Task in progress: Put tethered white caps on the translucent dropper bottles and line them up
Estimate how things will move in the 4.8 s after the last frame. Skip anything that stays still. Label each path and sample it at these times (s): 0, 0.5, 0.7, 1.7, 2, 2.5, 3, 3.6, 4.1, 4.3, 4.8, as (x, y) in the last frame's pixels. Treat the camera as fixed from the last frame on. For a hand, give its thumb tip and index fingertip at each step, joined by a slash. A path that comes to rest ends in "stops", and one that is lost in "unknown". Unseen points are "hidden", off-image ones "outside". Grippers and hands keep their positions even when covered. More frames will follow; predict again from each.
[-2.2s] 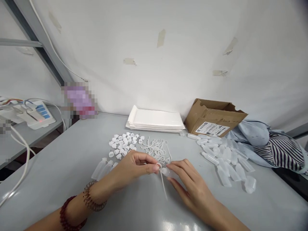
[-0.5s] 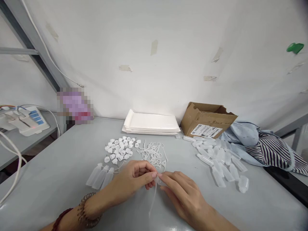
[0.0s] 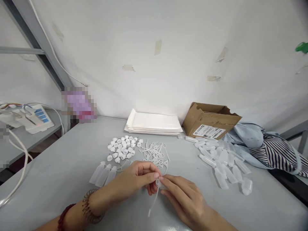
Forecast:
translucent dropper bottle: (162, 184) (164, 188) (165, 186) (162, 190) (161, 188) (161, 187) (135, 185) (115, 181) stops
white plastic cap tether: (155, 198) (173, 173) (176, 169) (178, 176) (172, 175) (168, 174) (141, 169) hidden hidden hidden (124, 172)
left hand: (164, 175)/(161, 183) (158, 174)/(160, 172) (164, 193)/(167, 175) (155, 191)/(169, 182) (156, 193)/(167, 178) (159, 196)/(167, 176) (131, 193)/(139, 173) (110, 190)/(121, 174) (109, 188)/(121, 173) (110, 188)/(122, 174) (117, 185)/(127, 163)
right hand: (168, 190)/(159, 179) (164, 188)/(157, 180) (170, 183)/(162, 177) (169, 177)/(170, 181) (177, 165)/(176, 158) (170, 176)/(165, 180) (149, 172)/(138, 177) (128, 169)/(125, 173) (127, 168)/(126, 172) (127, 169)/(127, 172) (131, 169)/(128, 171)

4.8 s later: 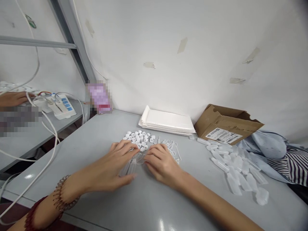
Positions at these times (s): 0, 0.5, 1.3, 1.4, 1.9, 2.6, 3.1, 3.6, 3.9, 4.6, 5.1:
translucent dropper bottle: (193, 137) (193, 137) (193, 137) (193, 137) (193, 137) (193, 137) (193, 136) (192, 135) (195, 139) (200, 149) (186, 163)
left hand: (133, 173)/(142, 155) (159, 146)/(162, 148) (160, 162)/(161, 166) (159, 161)/(160, 166) (159, 160)/(160, 165) (158, 161)/(157, 167) (159, 161)/(158, 167) (159, 160)/(160, 167) (158, 156)/(162, 157) (159, 158)/(161, 160) (160, 155)/(161, 159)
right hand: (147, 161)/(143, 162) (206, 159)/(203, 159) (210, 156)/(207, 156) (212, 154)/(210, 154) (204, 145)/(200, 140) (199, 143)/(190, 140) (198, 136)/(194, 132) (191, 137)/(189, 126) (196, 143)/(191, 137) (197, 149)/(194, 143) (184, 165)/(180, 158)

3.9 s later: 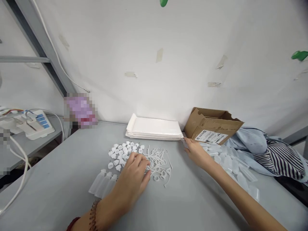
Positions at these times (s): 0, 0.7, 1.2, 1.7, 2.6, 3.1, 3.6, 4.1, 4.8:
translucent dropper bottle: (185, 144) (190, 155) (177, 172) (177, 174) (173, 182) (171, 184) (171, 186) (169, 184) (174, 191)
white plastic cap tether: hidden hidden (149, 163) (149, 171) (153, 174) (164, 177) (165, 178) (165, 175) (182, 175)
left hand: (147, 169)/(151, 169) (149, 170)/(151, 172) (150, 167)/(152, 171) (155, 161)/(156, 171) (159, 173)/(159, 179) (159, 180)/(166, 184) (160, 182)/(167, 187) (164, 191)/(172, 195) (169, 200)/(169, 175)
right hand: (187, 148)/(181, 141) (187, 155)/(184, 149) (175, 175)/(171, 167) (176, 175)/(171, 168) (174, 187)/(170, 175) (172, 189)/(167, 176) (171, 191)/(166, 179) (169, 188)/(165, 178) (175, 184)/(167, 179)

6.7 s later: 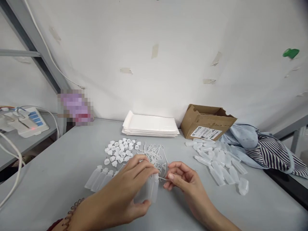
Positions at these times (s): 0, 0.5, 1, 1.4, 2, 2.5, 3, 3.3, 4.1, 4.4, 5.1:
translucent dropper bottle: (154, 189) (133, 184) (121, 179) (124, 181) (127, 176) (121, 186) (119, 186) (119, 186) (117, 185) (116, 186) (120, 184)
white plastic cap tether: (167, 180) (149, 181) (136, 173) (137, 172) (135, 161) hidden hidden hidden hidden hidden (132, 177)
left hand: (145, 195)/(160, 177) (122, 190)/(138, 179) (115, 184)/(123, 179) (117, 190)/(129, 178) (122, 183)/(130, 173) (115, 194)/(123, 182) (112, 195)/(119, 183) (111, 195)/(119, 184) (108, 193)/(118, 183) (110, 196)/(117, 185) (130, 161)/(136, 162)
right hand: (168, 174)/(168, 169) (155, 185)/(156, 186) (146, 170)/(143, 176) (142, 169)/(138, 168) (132, 163)/(134, 155) (134, 176)/(125, 169) (133, 175)/(124, 168) (133, 175)/(123, 168) (132, 175)/(121, 168) (133, 176)/(121, 169) (152, 155)/(152, 143)

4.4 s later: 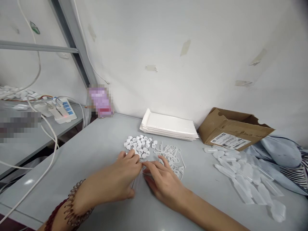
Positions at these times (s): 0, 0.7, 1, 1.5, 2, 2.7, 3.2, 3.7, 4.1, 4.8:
translucent dropper bottle: (137, 181) (148, 179) stops
translucent dropper bottle: (210, 150) (210, 150) (210, 150) (210, 150) (209, 152) (211, 158) (209, 166) (196, 181) (196, 181) (196, 188)
white plastic cap tether: hidden hidden hidden hidden (173, 169) (175, 178) (173, 176) (176, 176) (178, 178) (173, 179)
left hand: (129, 189)/(136, 180) (152, 158)/(156, 161) (159, 169)/(162, 173) (165, 183)/(165, 188) (176, 169)/(176, 176) (178, 159)/(183, 167) (185, 174)/(184, 176) (180, 163)/(185, 175) (182, 164)/(187, 177) (187, 180)/(185, 179)
right hand: (151, 174)/(141, 165) (173, 156)/(173, 144) (199, 160)/(196, 156) (220, 153)/(214, 151) (216, 161)/(200, 154) (210, 159)/(202, 153) (203, 165)/(199, 155) (194, 186)/(189, 173) (195, 187)/(191, 173) (192, 194)/(186, 179)

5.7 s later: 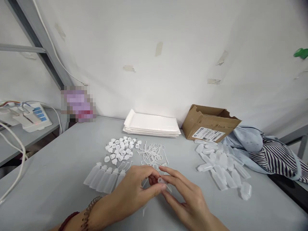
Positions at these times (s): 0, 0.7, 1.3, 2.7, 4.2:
translucent dropper bottle: (165, 186) (166, 185) (163, 188) (142, 178) (127, 183)
white plastic cap tether: (145, 204) (175, 172) (178, 176) (150, 168) hidden
left hand: (165, 183)/(161, 187) (162, 193)/(167, 174) (160, 188)/(167, 176) (133, 185)/(149, 172) (123, 192)/(129, 180)
right hand: (165, 190)/(157, 179) (168, 180)/(161, 174) (164, 176)/(155, 179) (156, 171)/(147, 171) (138, 176)/(133, 178)

